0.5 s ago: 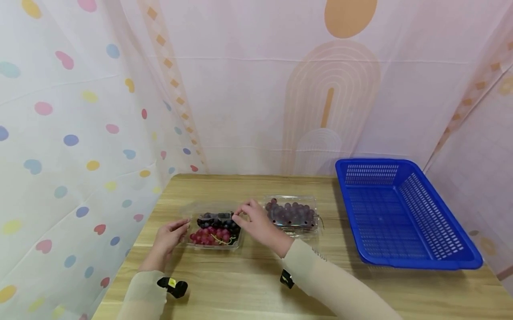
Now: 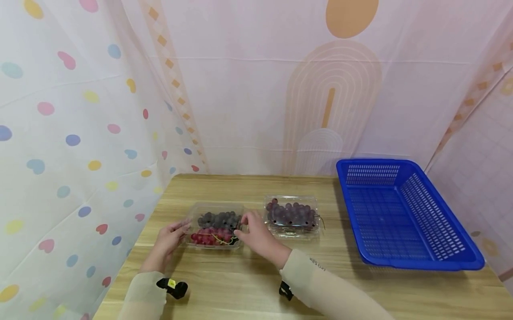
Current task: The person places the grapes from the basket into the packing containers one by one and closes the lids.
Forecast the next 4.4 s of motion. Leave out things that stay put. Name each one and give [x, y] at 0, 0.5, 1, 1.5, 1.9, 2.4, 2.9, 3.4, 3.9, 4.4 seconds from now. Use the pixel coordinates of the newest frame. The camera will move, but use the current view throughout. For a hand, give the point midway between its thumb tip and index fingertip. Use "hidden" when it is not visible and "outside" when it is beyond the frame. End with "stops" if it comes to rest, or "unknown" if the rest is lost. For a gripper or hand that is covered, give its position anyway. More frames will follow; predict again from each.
left hand: [180, 220] [175, 218] [179, 219] [180, 218] [179, 218] [178, 218] [175, 218] [175, 219] [173, 238] [175, 236]
right hand: [227, 226] [227, 239] [227, 244] [225, 245] [225, 247] [228, 244] [230, 224] [230, 220] stops

